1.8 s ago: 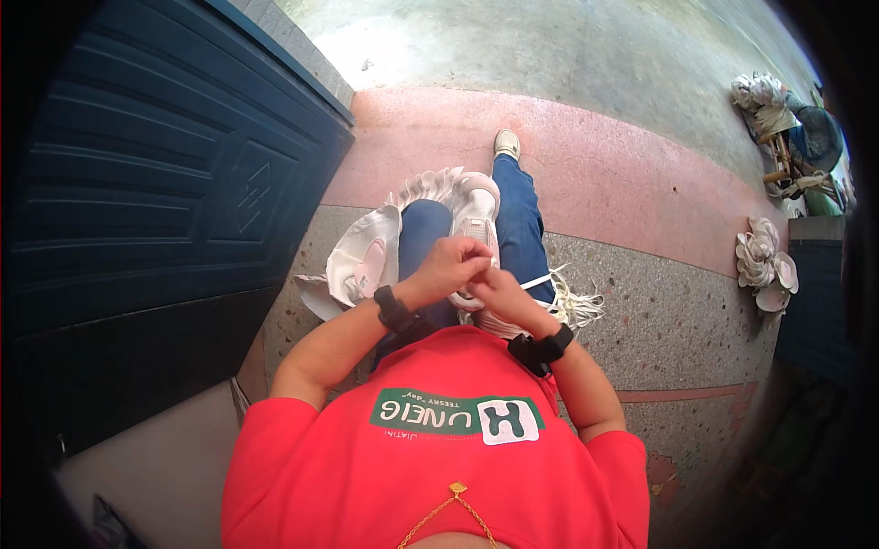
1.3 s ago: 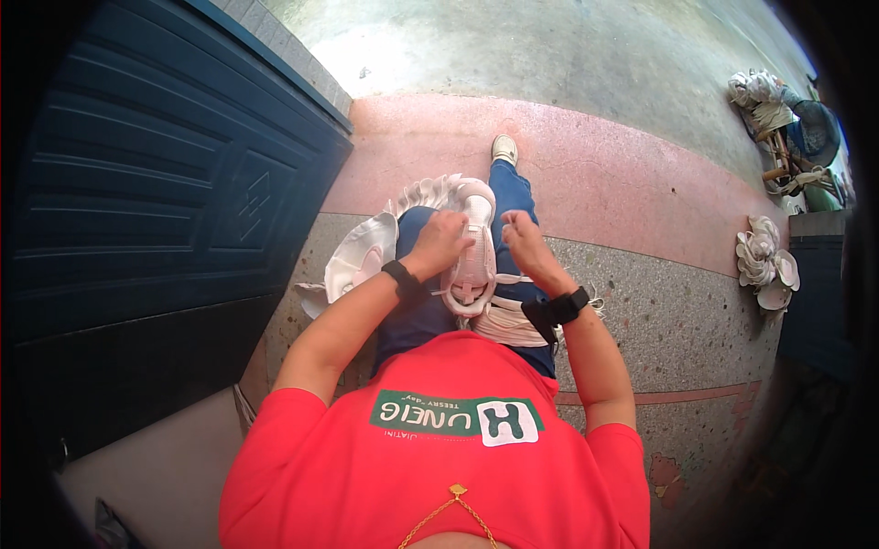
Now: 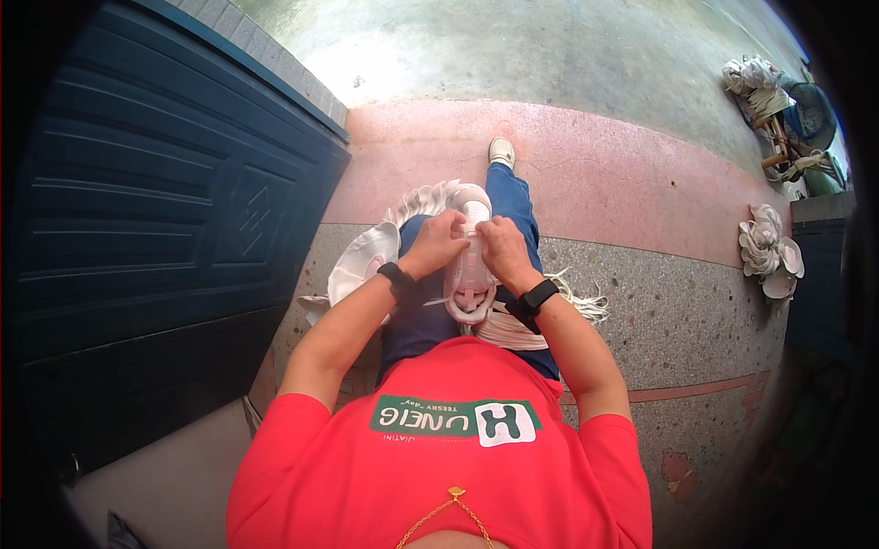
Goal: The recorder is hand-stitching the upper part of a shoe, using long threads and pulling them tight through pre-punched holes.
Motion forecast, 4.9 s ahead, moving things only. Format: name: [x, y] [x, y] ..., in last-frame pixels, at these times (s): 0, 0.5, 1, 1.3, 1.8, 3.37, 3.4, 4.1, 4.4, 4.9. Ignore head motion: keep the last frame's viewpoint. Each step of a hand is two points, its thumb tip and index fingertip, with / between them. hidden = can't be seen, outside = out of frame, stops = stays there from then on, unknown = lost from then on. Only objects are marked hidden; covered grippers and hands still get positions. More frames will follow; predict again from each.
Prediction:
white shoelace: [470, 233] [470, 221] [466, 236] [447, 243] [463, 238] [471, 235] [472, 234] [466, 241] [461, 240] [459, 239]
white and pink shoe upper: [470, 261] [460, 265] [461, 262] [461, 262] [461, 262] [463, 264] [464, 263] [457, 266] [452, 266] [447, 268]
left hand: [469, 241]/[462, 223] [466, 232]/[471, 216] [329, 217]/[328, 216] [153, 263]/[157, 261] [404, 239]/[410, 234] [445, 239]/[446, 239] [446, 239]/[447, 239] [447, 247]/[449, 245] stops
right hand: [485, 238]/[481, 232] [473, 233]/[474, 221] [593, 251]/[590, 245] [738, 284]/[737, 277] [565, 246]/[567, 245] [484, 239]/[491, 237] [483, 239]/[491, 238] [483, 248]/[482, 243] [479, 257]/[476, 250] [454, 266]/[456, 258]

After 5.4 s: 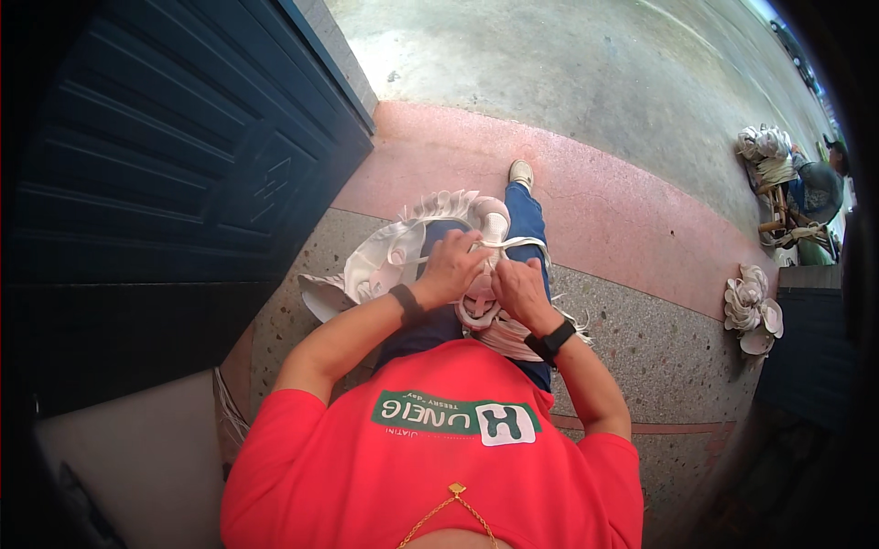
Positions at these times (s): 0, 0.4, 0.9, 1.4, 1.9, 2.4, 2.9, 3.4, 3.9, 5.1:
white shoelace: [497, 246] [513, 241] [511, 240] [538, 230] [547, 232] [546, 229] [543, 227] [550, 225] [492, 247] [493, 243]
left hand: [479, 269]/[486, 255] [506, 257]/[504, 256] [503, 251]/[500, 251] [497, 231]/[502, 224] [495, 230]/[499, 227] [478, 237]/[487, 225] [497, 228]/[496, 222] [523, 239]/[529, 235] [271, 177]/[264, 187] [479, 250]/[469, 248]
right hand: [495, 274]/[500, 275] [522, 248]/[513, 246] [507, 246]/[500, 240] [766, 161]/[770, 130] [837, 228]/[838, 208] [844, 220]/[844, 203] [840, 212]/[838, 196] [838, 205]/[835, 191] [627, 253]/[623, 247] [506, 264]/[516, 264]

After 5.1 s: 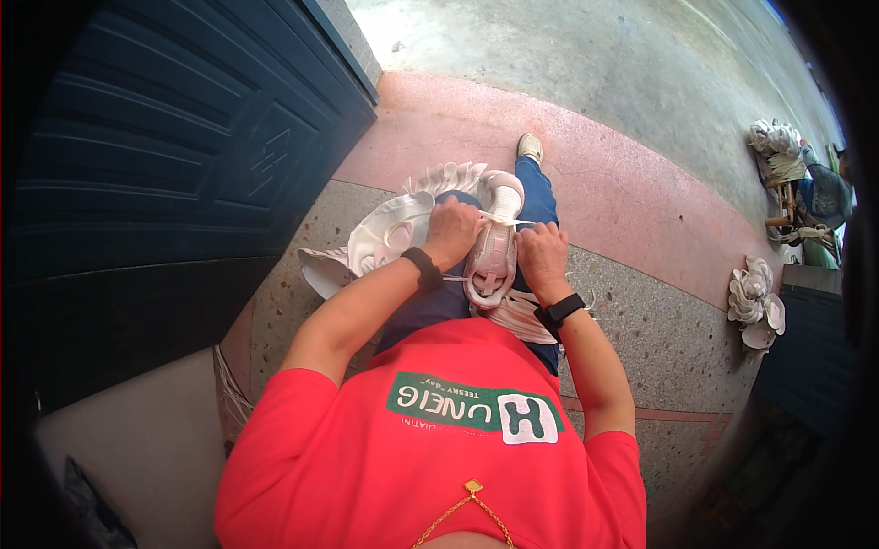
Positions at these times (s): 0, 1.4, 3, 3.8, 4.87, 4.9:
white shoelace: [500, 220] [546, 228] [556, 216] [502, 227] stops
left hand: [485, 227]/[475, 224] [516, 225]/[512, 211] [523, 165]/[528, 182] [483, 223]/[470, 236] [474, 230]/[466, 234] [474, 230]/[466, 235]
right hand: [513, 242]/[523, 243] [744, 211]/[737, 192] unknown

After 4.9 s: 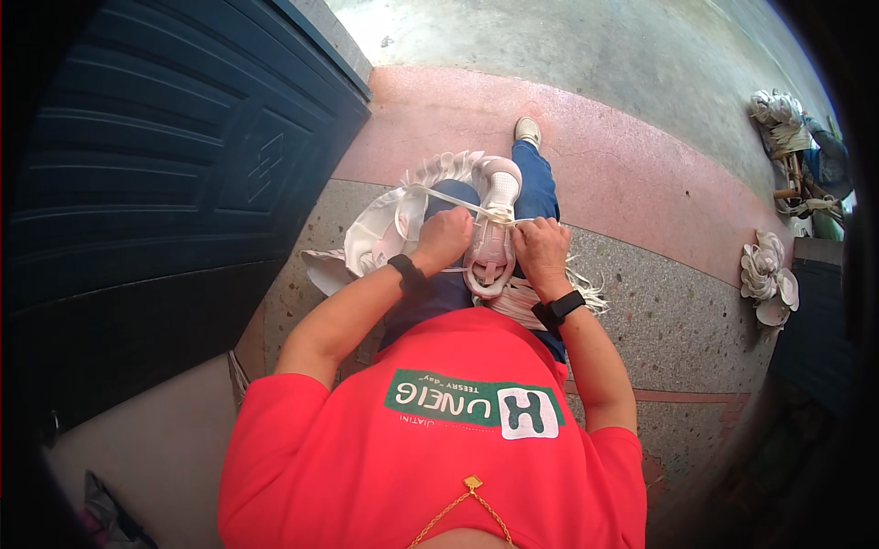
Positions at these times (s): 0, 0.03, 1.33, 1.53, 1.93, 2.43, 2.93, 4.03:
left hand: [470, 219]/[463, 224] [471, 219]/[463, 224] [486, 187]/[488, 184] [490, 228]/[489, 224] [481, 229]/[481, 228] [496, 231]/[497, 225] [500, 226]/[498, 209] [489, 252]/[498, 247]
right hand: [516, 231]/[521, 234] [516, 232]/[520, 233] [507, 241]/[506, 240] [478, 302]/[476, 292] [512, 240]/[512, 242] stops

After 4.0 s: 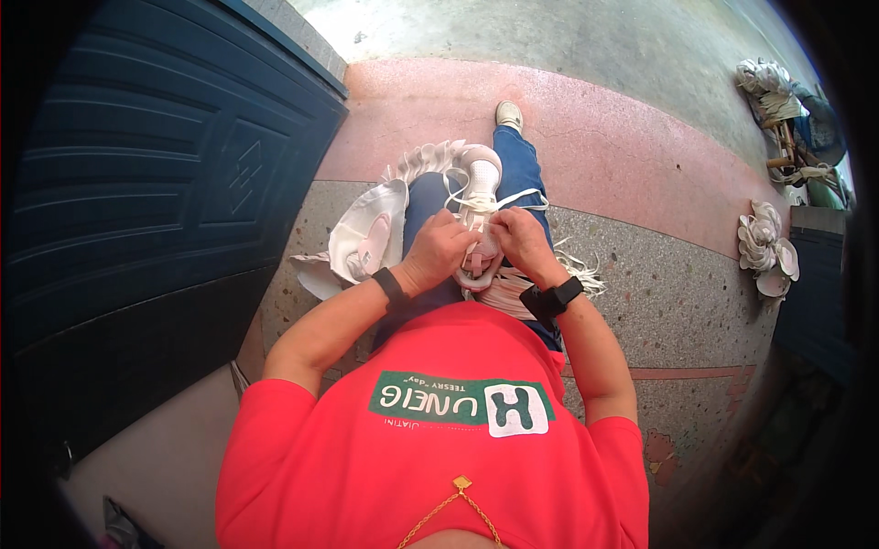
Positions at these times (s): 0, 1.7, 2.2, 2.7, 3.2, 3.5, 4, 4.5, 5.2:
white shoelace: [483, 206] [457, 207] [470, 204] [456, 212] [467, 210] [486, 212] [487, 226] [496, 227] [464, 219]
left hand: [468, 244]/[476, 238] [408, 206]/[415, 206] [438, 185]/[444, 185] [270, 155]/[271, 140] [417, 188]/[420, 175] [471, 213]/[463, 198] [476, 204]/[467, 206] [458, 195]/[450, 204] [228, 149]/[243, 149]
right hand: [496, 228]/[494, 227] [488, 204]/[483, 197] [494, 205]/[500, 205] [508, 213]/[506, 209] [490, 233]/[499, 231] [501, 239]/[505, 239] [533, 265]/[529, 272] [721, 308]/[715, 313] [713, 289]/[705, 302]

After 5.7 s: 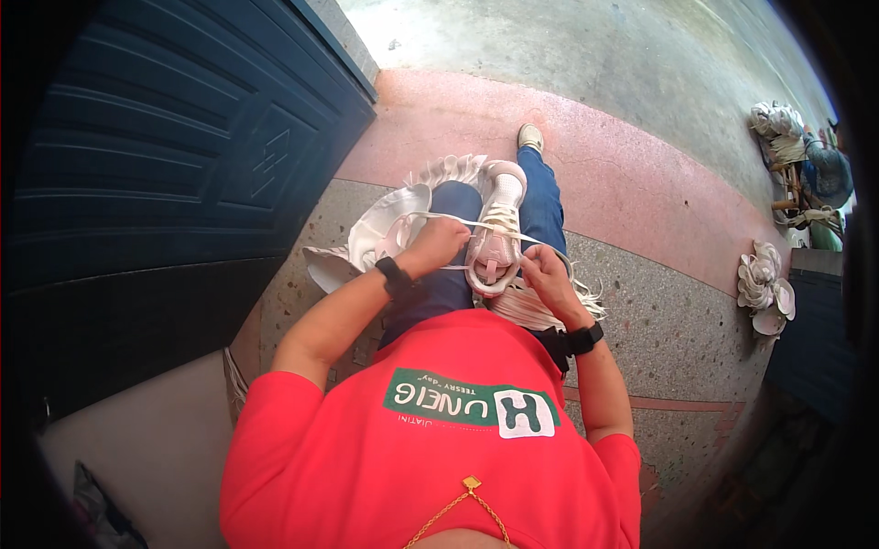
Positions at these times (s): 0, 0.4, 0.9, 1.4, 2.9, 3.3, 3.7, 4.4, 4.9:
white shoelace: [497, 228] [499, 228] [500, 228] [496, 227] [495, 226] [486, 225] [532, 237] [503, 234] [498, 231]
left hand: [467, 238]/[460, 245] [471, 234]/[465, 238] [485, 244]/[472, 238] [474, 244]/[466, 238] [466, 220]/[473, 207] [462, 215]/[470, 200] [517, 246]/[530, 229] [452, 138]/[465, 146] [458, 233]/[457, 231]
right hand: [524, 263]/[522, 261] [532, 257]/[528, 264] [529, 238]/[525, 242] [513, 246]/[519, 246] [485, 245]/[486, 248] [498, 237]/[494, 245] [657, 222]/[636, 214] [591, 216]/[581, 212] [556, 263]/[551, 262]

